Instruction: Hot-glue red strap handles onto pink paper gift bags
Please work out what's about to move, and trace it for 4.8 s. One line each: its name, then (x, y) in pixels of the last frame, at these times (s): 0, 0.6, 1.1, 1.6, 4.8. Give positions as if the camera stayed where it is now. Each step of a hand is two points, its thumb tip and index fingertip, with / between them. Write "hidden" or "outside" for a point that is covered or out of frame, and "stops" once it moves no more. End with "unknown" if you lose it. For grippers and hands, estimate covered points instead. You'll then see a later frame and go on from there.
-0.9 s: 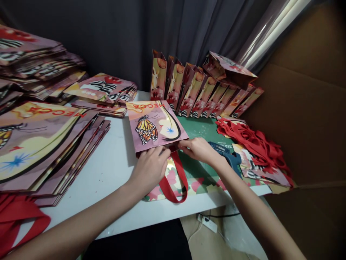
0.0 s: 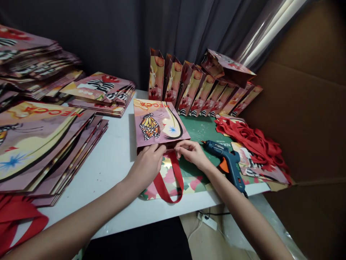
left hand: (161, 154)/(163, 154) (158, 154)/(159, 149) (159, 155)/(160, 149) (166, 158)/(164, 150) (166, 134)/(164, 127)
right hand: (175, 148)/(175, 150) (204, 132)/(204, 145) (197, 127)/(200, 132) (198, 127)/(198, 131) (220, 118)/(203, 134)

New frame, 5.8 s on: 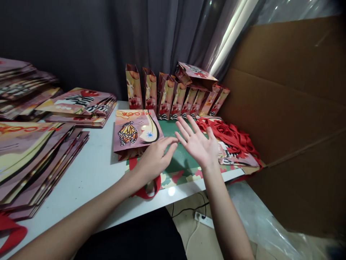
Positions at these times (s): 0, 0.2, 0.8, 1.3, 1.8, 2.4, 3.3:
left hand: (176, 144)/(181, 146) (180, 147)/(182, 139) (189, 164)/(198, 158) (193, 158)/(193, 162) (191, 154)/(190, 157) (181, 142)/(179, 145) (185, 123)/(185, 125)
right hand: (209, 122)/(187, 114) (209, 124)/(191, 110) (220, 127)/(210, 110) (217, 127)/(206, 112) (225, 128)/(211, 112) (232, 132)/(226, 115) (205, 200)/(201, 185)

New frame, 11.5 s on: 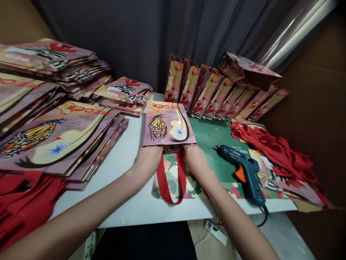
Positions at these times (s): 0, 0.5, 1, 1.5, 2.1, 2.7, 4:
right hand: (187, 150)/(181, 146) (185, 151)/(179, 151) (189, 154)/(181, 151) (188, 147)/(191, 145) (191, 147)/(188, 146) (192, 147)/(189, 146) (188, 152)/(186, 152)

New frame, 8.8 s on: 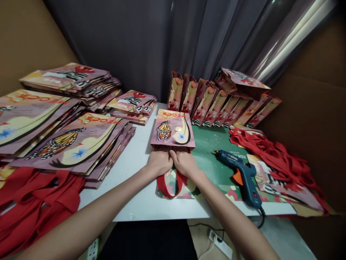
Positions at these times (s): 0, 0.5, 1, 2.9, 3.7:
pink butterfly paper gift bag with red strap handle: (172, 131) (174, 131) (174, 123) (164, 124) (150, 133)
left hand: (170, 154)/(170, 151) (164, 154)/(165, 152) (158, 140)/(161, 143) unknown
right hand: (171, 151)/(173, 155) (177, 153)/(179, 155) (190, 142)/(184, 139) (190, 135)/(189, 136) (179, 144)/(182, 145)

